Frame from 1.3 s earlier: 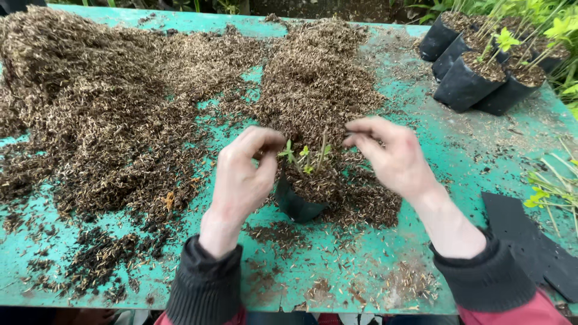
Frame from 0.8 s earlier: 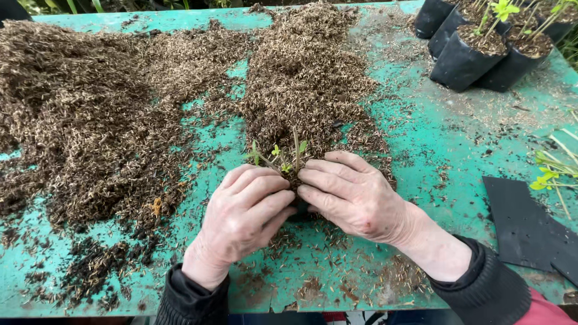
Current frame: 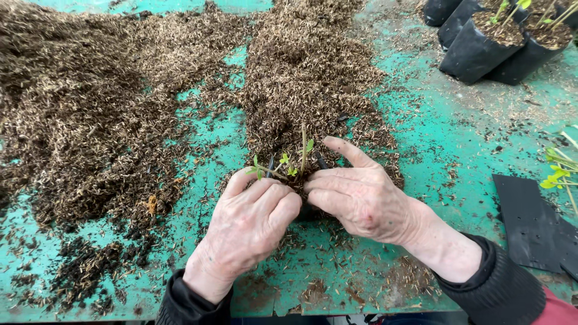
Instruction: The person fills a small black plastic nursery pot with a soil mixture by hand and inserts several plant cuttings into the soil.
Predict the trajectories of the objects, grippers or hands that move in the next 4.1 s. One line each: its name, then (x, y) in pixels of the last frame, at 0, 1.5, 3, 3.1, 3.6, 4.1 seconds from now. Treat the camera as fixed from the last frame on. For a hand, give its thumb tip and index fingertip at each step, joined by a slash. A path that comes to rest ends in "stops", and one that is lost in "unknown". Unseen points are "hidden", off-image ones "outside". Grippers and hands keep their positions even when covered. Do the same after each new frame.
left hand: (289, 196)/(288, 209) (270, 163)/(269, 147) (262, 199)/(272, 194) (268, 198)/(275, 194) (270, 192)/(273, 194) (250, 182)/(260, 170)
right hand: (324, 196)/(310, 198) (294, 144)/(297, 144) (323, 183)/(315, 166) (311, 214)/(305, 192) (308, 203)/(305, 194) (358, 193)/(348, 172)

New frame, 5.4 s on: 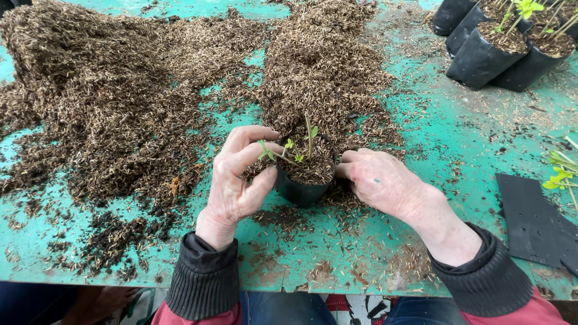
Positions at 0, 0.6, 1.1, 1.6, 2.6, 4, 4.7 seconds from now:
left hand: (275, 169)/(283, 154) (267, 172)/(280, 148) (268, 175)/(287, 129) (261, 177)/(278, 136) (263, 168)/(279, 145) (269, 173)/(281, 152) (276, 181)/(292, 157)
right hand: (356, 179)/(346, 180) (348, 142)/(341, 119) (320, 148)/(296, 120) (334, 163)/(311, 109) (341, 183)/(335, 153) (326, 175)/(314, 166) (329, 185)/(297, 175)

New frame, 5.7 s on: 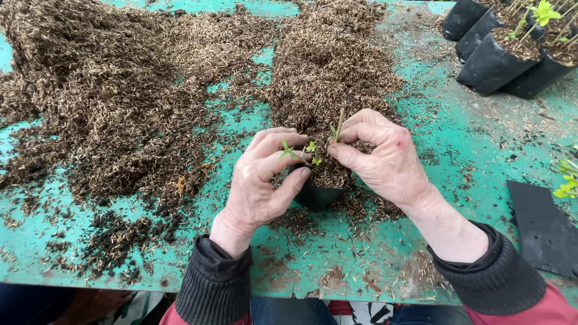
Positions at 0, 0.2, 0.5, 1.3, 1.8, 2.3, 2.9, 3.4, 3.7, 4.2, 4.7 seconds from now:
left hand: (309, 167)/(310, 159) (308, 168)/(310, 160) (305, 164)/(312, 157) (318, 155)/(313, 154) (317, 157)/(314, 156) (324, 164)/(319, 157) (322, 167)/(324, 155) (310, 181)/(320, 145) (308, 179)/(318, 139) (296, 189)/(315, 140) (303, 192)/(325, 148)
right hand: (331, 149)/(337, 149) (349, 140)/(350, 125) (315, 146)/(307, 126) (337, 135)/(330, 128) (324, 129)/(317, 120) (330, 133)/(328, 106) (352, 180)/(333, 177) (365, 156)/(333, 149) (364, 146)/(324, 137) (361, 177)/(333, 162) (350, 182)/(327, 171)

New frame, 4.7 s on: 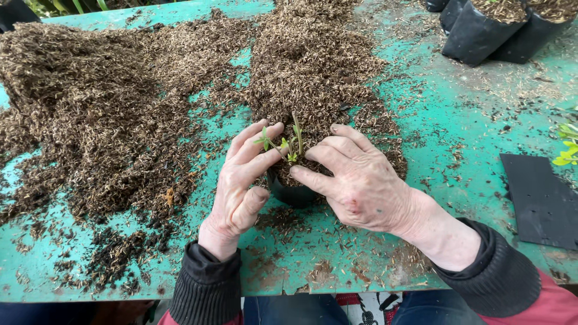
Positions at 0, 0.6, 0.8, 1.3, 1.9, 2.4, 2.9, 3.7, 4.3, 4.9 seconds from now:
left hand: (261, 195)/(289, 147) (268, 194)/(289, 146) (265, 193)/(287, 141) (273, 194)/(291, 136) (258, 196)/(278, 141) (252, 205)/(275, 168) (251, 201)/(274, 157) (297, 210)/(267, 122) (300, 199)/(267, 120) (262, 180)/(272, 170)
right hand: (319, 178)/(294, 170) (332, 176)/(301, 162) (340, 165)/(305, 147) (343, 155)/(300, 136) (333, 158)/(301, 161) (330, 163)/(295, 164) (349, 143)/(322, 134) (332, 193)/(316, 125) (344, 180)/(327, 132) (361, 198)/(361, 196)

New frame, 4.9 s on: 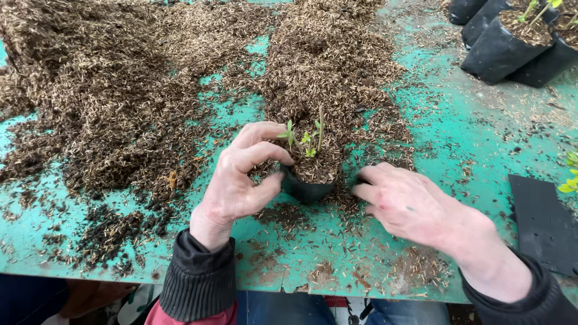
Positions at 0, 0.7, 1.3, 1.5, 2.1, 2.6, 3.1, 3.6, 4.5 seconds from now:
small black plastic nursery pot with soil and cuttings: (311, 170) (307, 172) (299, 173) (298, 173) (303, 172) (304, 171) (306, 170) (306, 170) (311, 163)
left hand: (275, 174)/(288, 165) (270, 176)/(285, 163) (288, 178)/(290, 170) (291, 178)/(287, 169) (293, 176)/(291, 180) (294, 177)/(293, 180) (289, 184)/(292, 165) (299, 192)/(300, 139) (290, 128)/(297, 121)
right hand: (369, 203)/(369, 201) (357, 185)/(352, 184) (328, 190)/(307, 169) (338, 195)/(313, 161) (350, 190)/(303, 174) (347, 189)/(304, 178) (363, 173)/(322, 161) (376, 147)/(325, 132) (344, 135)/(302, 132)

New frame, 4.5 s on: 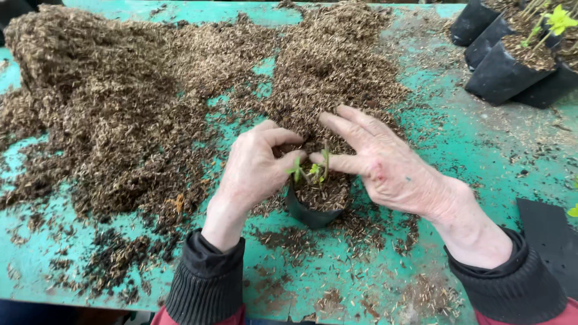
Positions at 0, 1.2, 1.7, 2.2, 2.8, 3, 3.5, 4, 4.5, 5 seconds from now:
left hand: (298, 153)/(303, 145) (286, 178)/(303, 175) (288, 183)/(297, 179) (293, 199)/(298, 197) (299, 196)/(298, 200) (305, 196)/(298, 203) (300, 188)/(298, 176) (297, 176)/(302, 163) (291, 146)/(298, 145) (279, 141)/(300, 143)
right hand: (352, 163)/(310, 159) (387, 167)/(329, 168) (382, 176)/(335, 167) (362, 193)/(338, 189) (355, 197)/(345, 201) (360, 188)/(348, 202) (351, 189)/(345, 196) (364, 161)/(348, 152) (356, 172)/(338, 167) (373, 163)/(353, 153)

